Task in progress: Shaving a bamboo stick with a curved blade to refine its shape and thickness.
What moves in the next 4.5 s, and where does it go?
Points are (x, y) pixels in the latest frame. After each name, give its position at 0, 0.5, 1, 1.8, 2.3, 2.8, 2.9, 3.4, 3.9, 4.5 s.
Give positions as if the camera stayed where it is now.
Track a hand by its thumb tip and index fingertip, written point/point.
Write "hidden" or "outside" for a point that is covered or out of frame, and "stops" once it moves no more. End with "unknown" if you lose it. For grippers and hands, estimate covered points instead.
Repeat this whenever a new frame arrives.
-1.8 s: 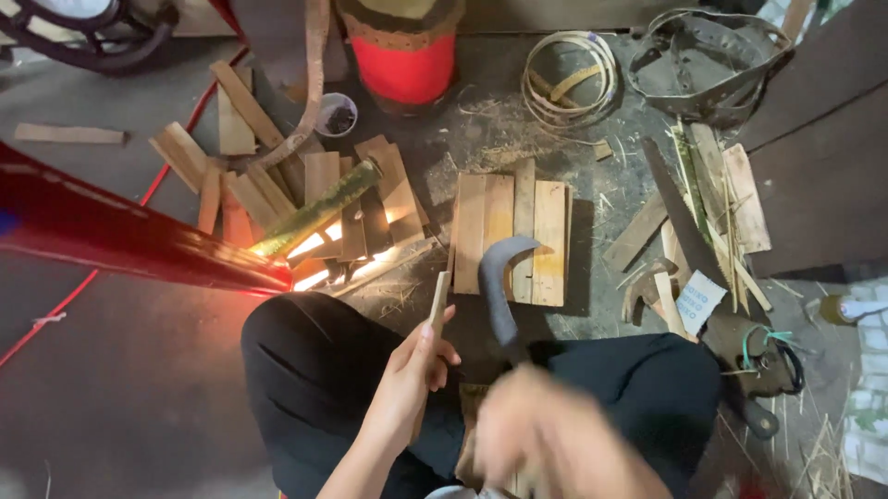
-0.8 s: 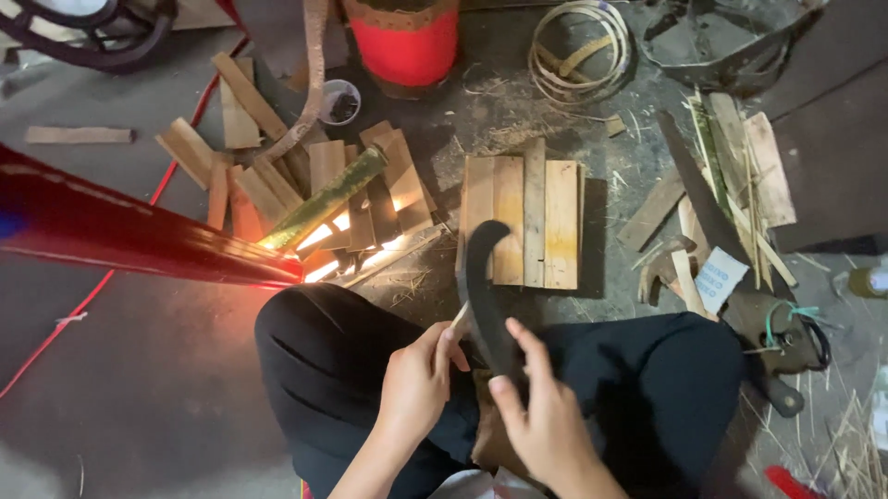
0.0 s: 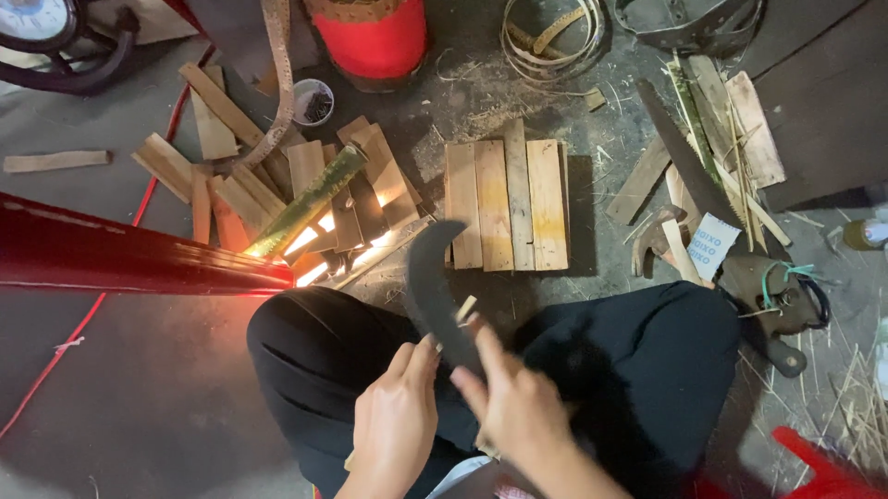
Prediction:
flat bamboo stick: (423, 358) (447, 340) (442, 341) (427, 374) (454, 341) (441, 351) (441, 352) (450, 348) (421, 326) (381, 379)
curved billhook knife with wooden handle: (455, 344) (648, 296) (460, 355) (628, 244) (497, 328) (472, 342) (470, 343) (466, 322) (595, 258) (451, 343)
left hand: (430, 376)/(437, 337) (445, 362)/(459, 330) (444, 354)/(458, 350) (420, 394)/(435, 382) (455, 358)/(472, 335) (453, 356)/(473, 319) (451, 352)/(465, 328) (449, 371)/(456, 370) (426, 333)/(428, 332) (426, 341)/(427, 325)
right hand: (467, 370)/(489, 315) (652, 305)/(637, 286) (465, 382)/(488, 307) (621, 249)/(622, 259) (504, 352)/(521, 283) (474, 365)/(487, 297) (473, 366)/(485, 298) (494, 333)/(505, 276) (598, 282)/(607, 246) (459, 369)/(465, 302)

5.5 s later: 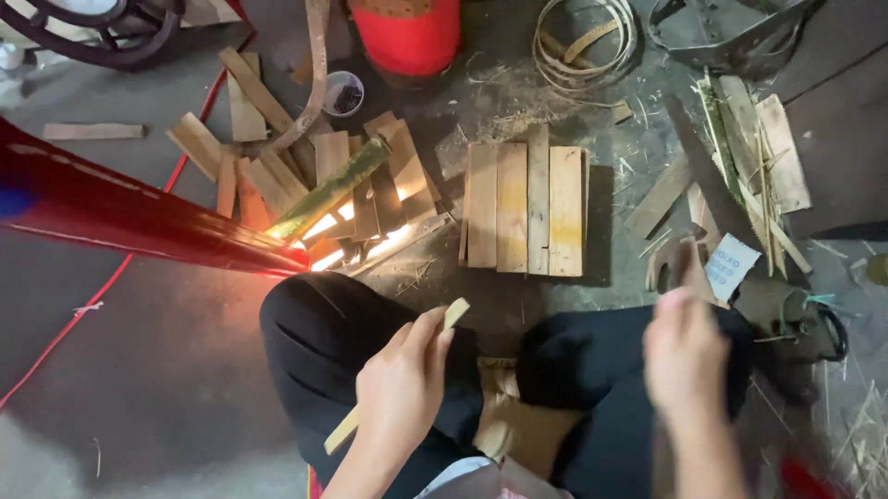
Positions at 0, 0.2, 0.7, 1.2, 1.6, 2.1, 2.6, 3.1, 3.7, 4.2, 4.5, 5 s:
flat bamboo stick: (397, 376) (421, 363) (421, 363) (409, 380) (423, 365) (419, 373) (452, 404) (477, 310) (460, 335) (427, 359) (440, 395) (436, 351)
curved billhook knife with wooden handle: (680, 298) (515, 327) (483, 334) (707, 254) (496, 332) (488, 329) (598, 283) (655, 286) (503, 322) (491, 325) (662, 263) (517, 331)
left hand: (445, 334)/(443, 313) (472, 319)/(473, 295) (462, 333)/(462, 317) (449, 349)/(454, 328) (474, 330)/(474, 316) (465, 332)/(467, 294) (492, 368)/(491, 357) (482, 303)/(507, 315) (487, 317)/(495, 317) (469, 333)/(478, 303) (485, 362)/(481, 363) (487, 325)/(491, 316)
right hand: (671, 297)/(680, 265) (528, 358)/(541, 295) (489, 366)/(505, 303) (691, 276)/(693, 254) (506, 369)/(515, 298) (493, 360)/(506, 296) (592, 290)/(609, 249) (654, 304)/(669, 269) (512, 357)/(523, 289) (498, 356)/(513, 292) (658, 259)/(636, 292) (529, 368)/(536, 303)

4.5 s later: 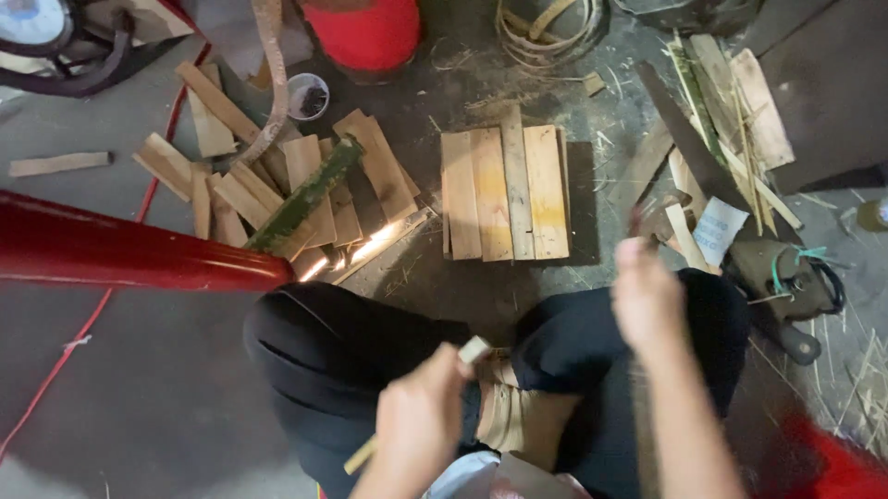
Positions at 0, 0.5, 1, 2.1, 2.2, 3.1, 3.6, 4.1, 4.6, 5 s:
flat bamboo stick: (416, 405) (409, 361) (396, 372) (395, 371) (395, 372) (439, 342) (436, 349) (401, 387) (446, 328) (414, 377)
curved billhook knife with wooden handle: (631, 247) (492, 328) (456, 338) (456, 335) (455, 335) (475, 330) (460, 338) (464, 340) (661, 262) (485, 340)
left hand: (460, 366)/(457, 368) (459, 328)/(462, 318) (444, 342)/(452, 328) (446, 344)/(450, 318) (444, 346)/(448, 321) (463, 338)/(472, 320) (451, 354)/(459, 327) (441, 356)/(450, 335) (455, 327)/(469, 311) (457, 340)/(464, 328)
right hand: (627, 244)/(609, 277) (504, 368)/(506, 301) (478, 373)/(482, 308) (478, 371)/(477, 306) (476, 373)/(476, 308) (497, 368)/(495, 303) (478, 375)/(479, 309) (474, 375)/(479, 311) (653, 290)/(667, 251) (490, 378)/(495, 308)

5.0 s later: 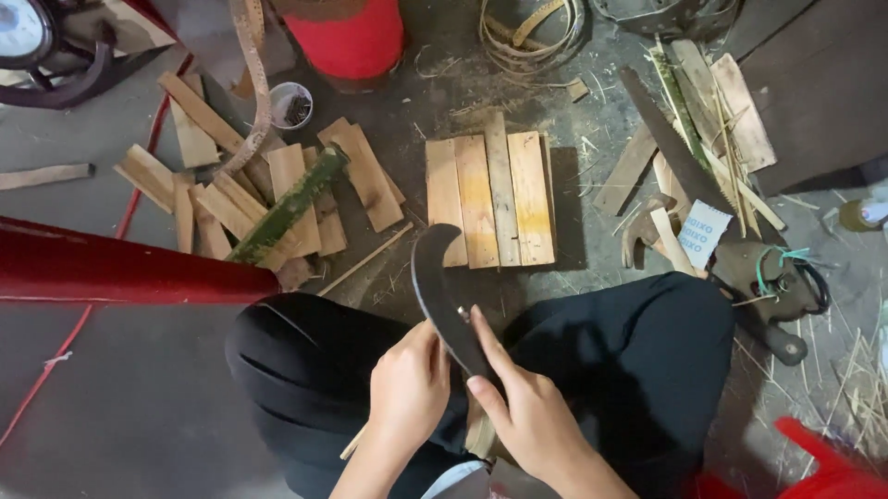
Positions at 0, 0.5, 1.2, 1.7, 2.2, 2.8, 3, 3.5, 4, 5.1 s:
flat bamboo stick: (402, 384) (398, 393) (417, 368) (425, 376) (437, 345) (452, 325) (456, 337) (431, 326) (427, 320) (441, 337)
curved billhook knife with wooden handle: (465, 349) (451, 354) (441, 351) (579, 255) (492, 280) (479, 314) (479, 314) (479, 314) (499, 308) (637, 219)
left hand: (444, 345)/(452, 332) (432, 368)/(443, 353) (431, 370)/(436, 370) (436, 378)/(451, 371) (461, 309)/(471, 287) (466, 325)/(454, 290) (460, 356)/(449, 323) (430, 349)/(428, 333) (421, 335)/(438, 329) (438, 371)/(451, 387)
right hand: (478, 382)/(482, 312) (465, 387)/(472, 320) (460, 378)/(463, 315) (579, 262)/(592, 227) (494, 293)/(526, 258) (477, 299)/(476, 300) (494, 291)/(489, 293) (538, 281)/(546, 283) (520, 326)/(532, 312) (651, 196)/(637, 244)

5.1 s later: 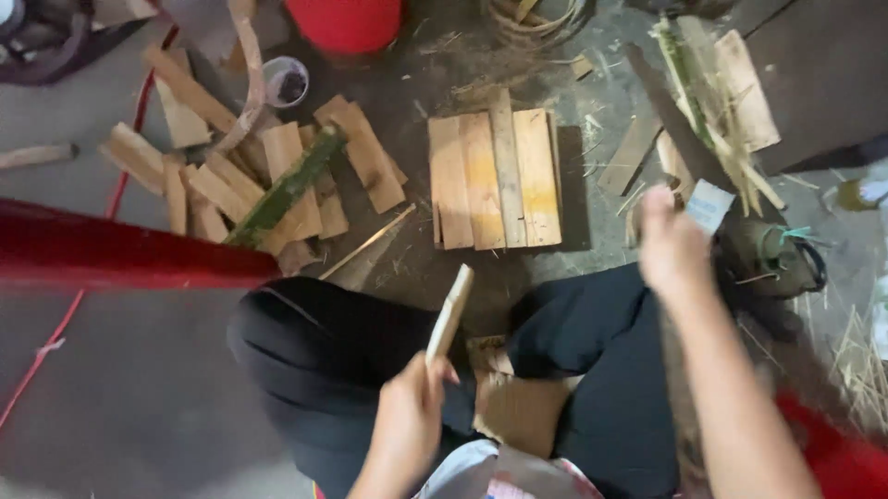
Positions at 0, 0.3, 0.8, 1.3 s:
flat bamboo stick: (441, 337) (444, 319) (444, 322) (439, 313)
curved billhook knife with wooden handle: (652, 222) (548, 280) (485, 335) (496, 312)
left hand: (439, 372)/(452, 388) (443, 338)/(455, 363) (443, 343)/(451, 366) (441, 360)/(448, 372)
right hand: (651, 196)/(634, 243) (559, 305)/(565, 310) (494, 353)/(520, 331) (490, 307)/(530, 287)

